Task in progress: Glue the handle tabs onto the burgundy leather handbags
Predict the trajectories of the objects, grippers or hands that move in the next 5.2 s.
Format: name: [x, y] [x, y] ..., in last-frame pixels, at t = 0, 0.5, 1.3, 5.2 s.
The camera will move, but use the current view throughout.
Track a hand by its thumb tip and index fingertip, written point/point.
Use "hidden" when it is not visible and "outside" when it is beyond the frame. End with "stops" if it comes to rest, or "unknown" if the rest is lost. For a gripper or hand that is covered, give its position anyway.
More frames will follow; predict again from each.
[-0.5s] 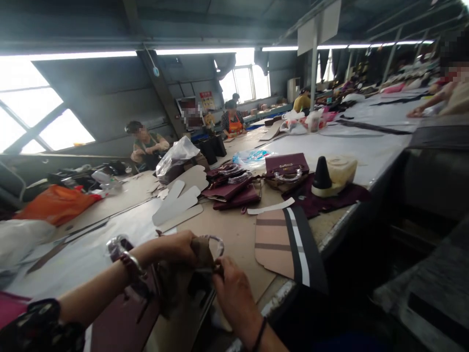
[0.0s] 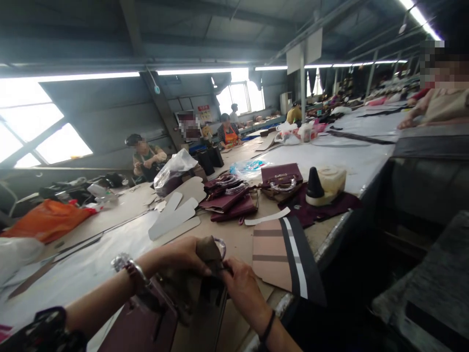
burgundy leather handbag: [170, 318] [164, 343] [175, 346] hidden
left hand: [207, 279]/[215, 265] [207, 257]/[211, 250] [211, 257]/[208, 255] unknown
right hand: [223, 272]/[219, 274] [243, 283]/[243, 289] [231, 298]/[238, 298] [312, 292]/[314, 267]

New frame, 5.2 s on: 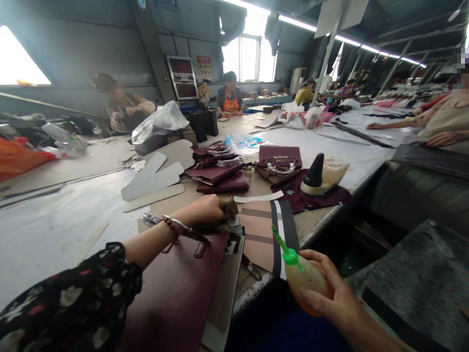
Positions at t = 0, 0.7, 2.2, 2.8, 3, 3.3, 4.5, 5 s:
glue bottle with green nozzle: [306, 282] [287, 257] [288, 251] [287, 272] [287, 270] [286, 295] hidden [288, 323]
right hand: [302, 282]/[303, 254] [283, 264]/[280, 242] [283, 258]/[281, 253] [284, 280]/[279, 269] [283, 279]/[279, 269] [284, 303]/[276, 287] [282, 324]/[270, 297] outside/[277, 312]

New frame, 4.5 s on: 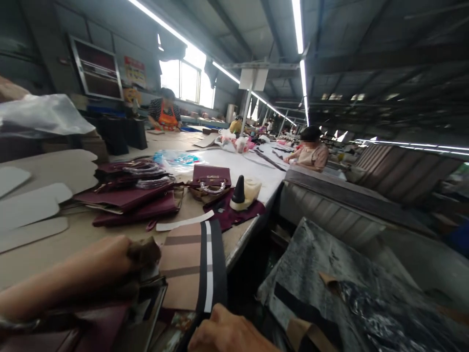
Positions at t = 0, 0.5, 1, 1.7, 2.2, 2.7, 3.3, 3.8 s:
burgundy leather handbag: hidden hidden outside outside [54, 335] [48, 342] outside outside
glue bottle with green nozzle: hidden outside outside outside [194, 342] [190, 307] [184, 320] [179, 351]
right hand: outside/[186, 347] outside outside outside outside/[186, 327] [184, 319]/[189, 298] [178, 338]/[181, 320] outside/[176, 335]

